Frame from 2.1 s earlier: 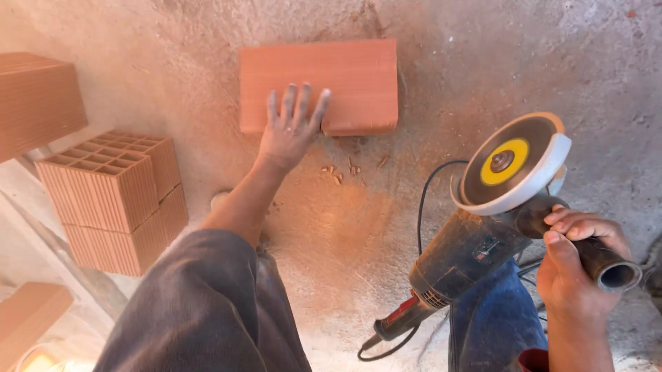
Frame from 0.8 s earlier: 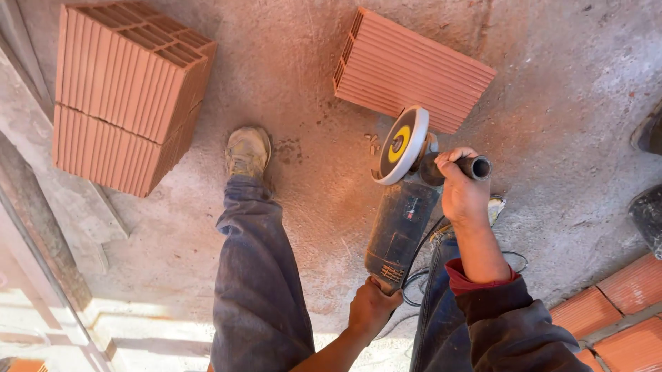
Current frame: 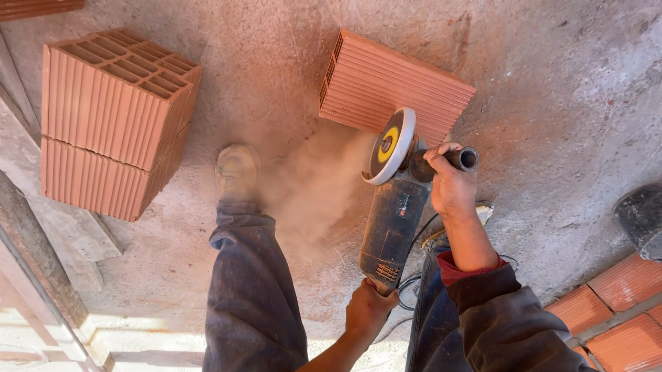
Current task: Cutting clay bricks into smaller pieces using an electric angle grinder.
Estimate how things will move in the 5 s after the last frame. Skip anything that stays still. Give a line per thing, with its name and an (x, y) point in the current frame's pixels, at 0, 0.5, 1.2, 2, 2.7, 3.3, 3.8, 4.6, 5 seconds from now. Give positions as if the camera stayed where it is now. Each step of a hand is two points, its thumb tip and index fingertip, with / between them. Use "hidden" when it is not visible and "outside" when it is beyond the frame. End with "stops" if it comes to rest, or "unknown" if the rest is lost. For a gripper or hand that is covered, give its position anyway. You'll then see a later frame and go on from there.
angle grinder with yellow-centred disc: (395, 205) (403, 190) (428, 167) (422, 174) (407, 256) (541, 249) (540, 256) (493, 268) (412, 252)
ribbed hollow clay brick: (395, 88) (395, 88) (395, 88) (395, 88) (395, 88) (389, 99) (381, 131) (382, 127) (381, 119)
left hand: (398, 295)/(379, 289) (406, 282)/(386, 279) (429, 266)/(407, 264) (423, 273)/(402, 271) (390, 334)/(372, 321) (419, 110)/(427, 69) (382, 169)/(413, 111) (370, 171)/(402, 131) (392, 328)/(382, 308)
right hand: (432, 156)/(442, 153) (440, 134)/(452, 131) (464, 107)/(477, 101) (451, 113)/(463, 112) (444, 235)/(454, 232) (580, 262)/(598, 272) (572, 264)/(590, 275) (518, 272)/(536, 279) (455, 251)/(475, 252)

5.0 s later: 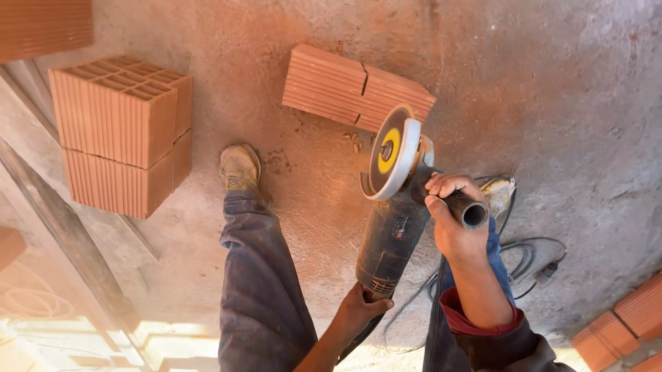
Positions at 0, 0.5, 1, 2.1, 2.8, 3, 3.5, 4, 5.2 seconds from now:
angle grinder with yellow-centred disc: (397, 217) (359, 212) (361, 198) (377, 161) (372, 207) (383, 233) (542, 214) (600, 112) (562, 73)
left hand: (393, 305)/(385, 288) (373, 302)/(367, 296) (375, 293)/(365, 289) (393, 269)/(384, 267) (388, 303)/(381, 307) (388, 331)/(381, 331) (465, 309)/(447, 301) (500, 207)/(480, 203) (461, 169)/(450, 161)
right hand: (426, 201)/(443, 196) (394, 172)/(404, 166) (400, 151)/(409, 146) (403, 102)/(415, 97) (379, 159)/(387, 157) (396, 193)/(404, 189) (582, 178)/(607, 178) (659, 117)/outside (547, 226)/(536, 215)

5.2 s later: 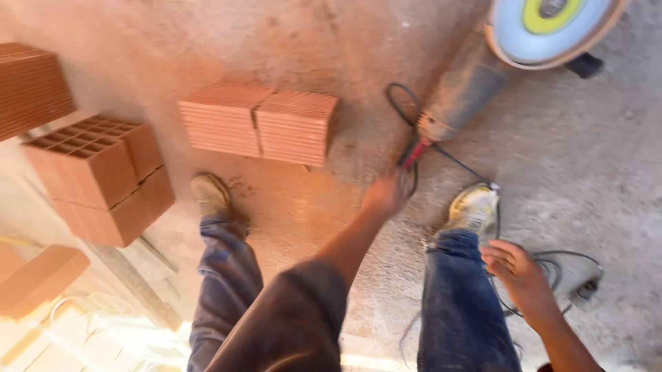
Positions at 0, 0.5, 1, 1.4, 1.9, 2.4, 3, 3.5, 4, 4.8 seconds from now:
angle grinder with yellow-centred disc: (484, 67) (455, 98) stops
ribbed hollow clay brick: (259, 124) (266, 129) (249, 147) (140, 240) (78, 234) (84, 216) stops
ribbed hollow clay brick: hidden hidden hidden outside outside outside outside outside (127, 21) (277, 98)
left hand: (402, 186)/(394, 177) (286, 299)/(287, 291) (238, 279)/(247, 271) (124, 301)/(173, 259) (35, 286)/(64, 248) (40, 251)/(69, 219) (69, 243)/(114, 226) (111, 225)/(147, 211) (162, 225)/(190, 215) (211, 225)/(232, 223)
right hand: (483, 255)/(483, 239) (256, 175)/(234, 117) (241, 184)/(209, 134) (72, 288)/(42, 232) (28, 256)/(43, 241) (28, 238)/(44, 229) outside unknown

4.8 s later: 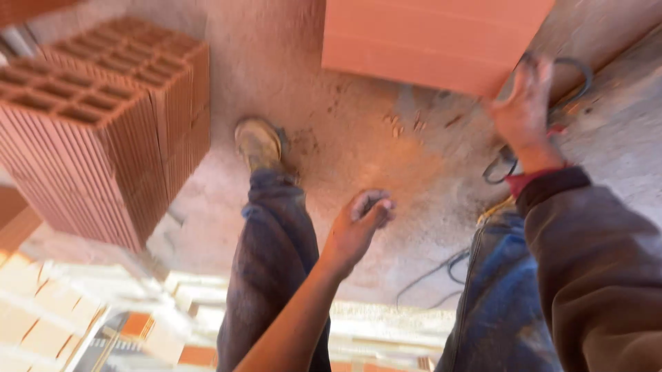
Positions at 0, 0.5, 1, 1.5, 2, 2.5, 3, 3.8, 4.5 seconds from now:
angle grinder with yellow-centred disc: (615, 77) (615, 77) (615, 77) (642, 62) outside (591, 298) (373, 239) (358, 215) (371, 201)
ribbed hollow clay brick: (432, 41) (425, 17) stops
left hand: (383, 202)/(388, 197) (398, 210)/(400, 204) (528, 187)/(518, 164) (552, 129)/(531, 123) (567, 207)/(547, 186) (472, 330)/(435, 291) (398, 301)/(381, 283) (390, 297)/(375, 284) (396, 292)/(382, 281)
right hand: (476, 97)/(506, 58) (496, 133)/(535, 103) outside/(655, 142) outside outside outside (481, 159)/(490, 163) (457, 126)/(464, 130) (469, 103)/(474, 110)

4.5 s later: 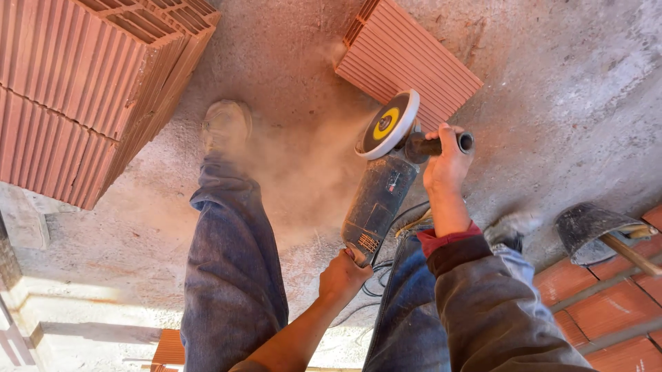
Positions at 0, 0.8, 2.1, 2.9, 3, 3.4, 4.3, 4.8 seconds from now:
angle grinder with yellow-centred disc: (387, 178) (381, 191) (439, 190) (403, 159) (405, 161) (405, 154) (413, 140) (424, 134)
left hand: (369, 269)/(353, 263) (362, 275)/(349, 268) (392, 278)/(374, 268) (384, 258)/(368, 252) (385, 257)/(368, 252) (386, 250)/(371, 243) (392, 239)/(380, 237) (398, 230)/(381, 227)
right hand: (444, 127)/(446, 131) (417, 135)/(422, 141) (480, 141)/(496, 139) (447, 120)/(460, 117) (447, 118)/(459, 116) (444, 109)/(458, 107) (457, 89)/(466, 89) (465, 103)/(459, 86)

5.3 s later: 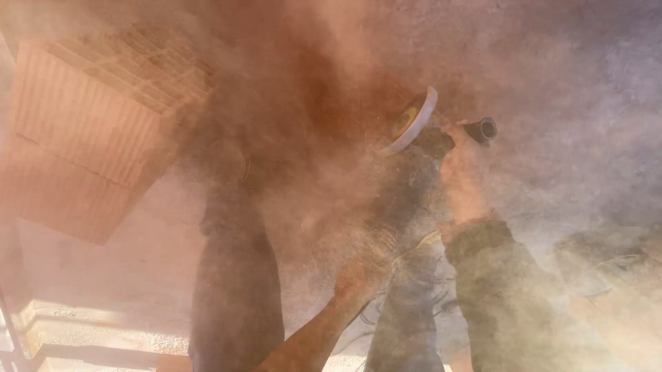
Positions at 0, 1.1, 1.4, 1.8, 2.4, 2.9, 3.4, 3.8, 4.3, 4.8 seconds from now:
angle grinder with yellow-centred disc: (403, 181) (381, 203) (370, 217) (393, 247) (499, 260) (502, 264) (493, 266) (458, 271) (380, 248) (371, 246)
ribbed hollow clay brick: (393, 107) (393, 107) (393, 107) (393, 107) (387, 114) (371, 145) (374, 144) (381, 138) stops
left hand: (390, 262)/(383, 259) (370, 287)/(359, 278) (362, 299)/(351, 293) (370, 329)/(351, 317) (425, 149)/(436, 119) (385, 185)/(423, 149) (386, 184)/(424, 155) (366, 277)/(348, 256) (363, 325)/(355, 316) (361, 325)/(349, 314)
right hand: (433, 139)/(432, 130) (420, 172)/(416, 157) (398, 170)/(405, 163) (430, 222)/(439, 221) (538, 282)/(551, 289) (539, 288)/(552, 292) (529, 285)/(543, 293) (489, 276)/(505, 284) (419, 235)/(433, 232) (406, 217)/(419, 212)

